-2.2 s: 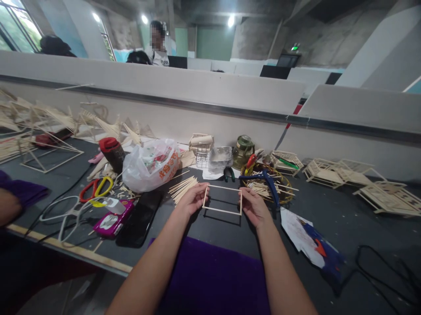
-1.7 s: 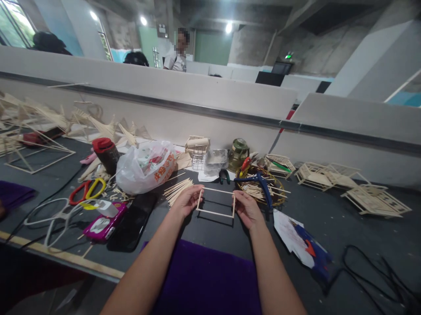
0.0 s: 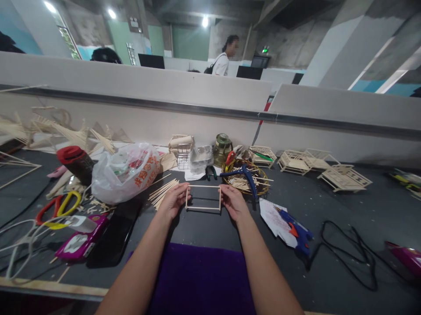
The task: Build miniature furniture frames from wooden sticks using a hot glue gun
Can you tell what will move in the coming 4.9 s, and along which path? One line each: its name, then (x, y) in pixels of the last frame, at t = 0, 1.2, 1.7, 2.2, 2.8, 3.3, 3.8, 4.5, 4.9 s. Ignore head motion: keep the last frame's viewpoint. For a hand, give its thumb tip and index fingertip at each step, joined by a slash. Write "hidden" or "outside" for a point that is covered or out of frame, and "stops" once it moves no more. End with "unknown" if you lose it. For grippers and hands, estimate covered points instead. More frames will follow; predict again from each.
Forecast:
rectangular wooden stick frame: (203, 198) (205, 198) (205, 198) (204, 199) (206, 198) (206, 197) (205, 196) (206, 187) (206, 187)

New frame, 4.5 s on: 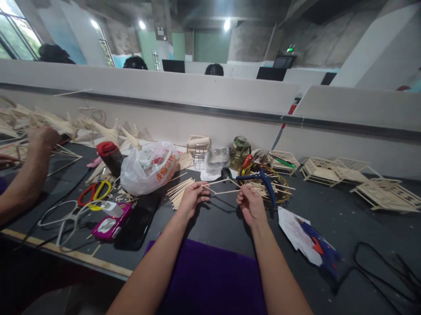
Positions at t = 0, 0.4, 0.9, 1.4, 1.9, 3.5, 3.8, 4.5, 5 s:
rectangular wooden stick frame: (222, 187) (223, 187) (221, 186) (220, 187) (220, 188) (220, 215) stops
right hand: (242, 187)/(244, 190) (242, 187)/(244, 190) (241, 187)/(243, 191) (239, 188)/(242, 192) (244, 186)/(241, 191) (238, 210)/(239, 210) (238, 209)/(238, 211) (240, 208)/(241, 212) (247, 189)/(247, 194)

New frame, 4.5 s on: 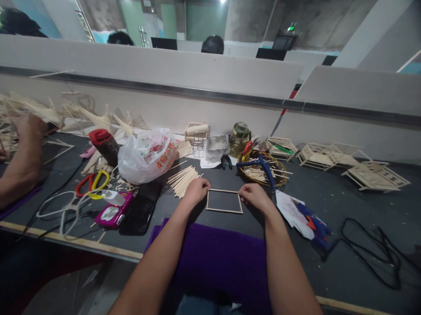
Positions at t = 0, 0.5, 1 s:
left hand: (207, 188)/(211, 190) (212, 182)/(214, 179) (202, 163)/(219, 162)
right hand: (240, 193)/(241, 197) (248, 174)/(248, 179) (207, 192)/(198, 180)

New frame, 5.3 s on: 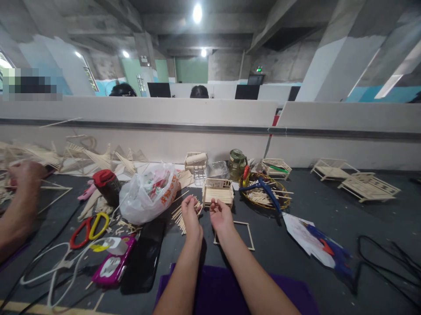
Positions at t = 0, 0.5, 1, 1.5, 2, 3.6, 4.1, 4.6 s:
miniature wooden slatted bench: (218, 192) (218, 198) (219, 199) (217, 198) (223, 203) (220, 205) (188, 192) (186, 194)
white plastic bag with orange print: (149, 192) (149, 192) (149, 192) (149, 192) (149, 192) (144, 197) (140, 197) (138, 196)
left hand: (194, 198)/(192, 198) (201, 199)/(199, 197) (204, 199)/(202, 199) (199, 194)/(199, 191) (195, 202)/(193, 199) (172, 202)/(175, 194) (161, 196)/(161, 192) (160, 196)/(160, 192)

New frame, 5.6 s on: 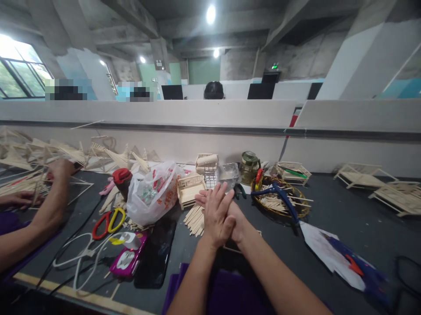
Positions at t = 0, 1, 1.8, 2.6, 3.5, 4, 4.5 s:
small clear plastic box: (228, 172) (233, 170) (230, 173) (231, 175) (231, 181) stops
long thin wooden stick: hidden hidden hidden (300, 198) (272, 191) (252, 197) (267, 179)

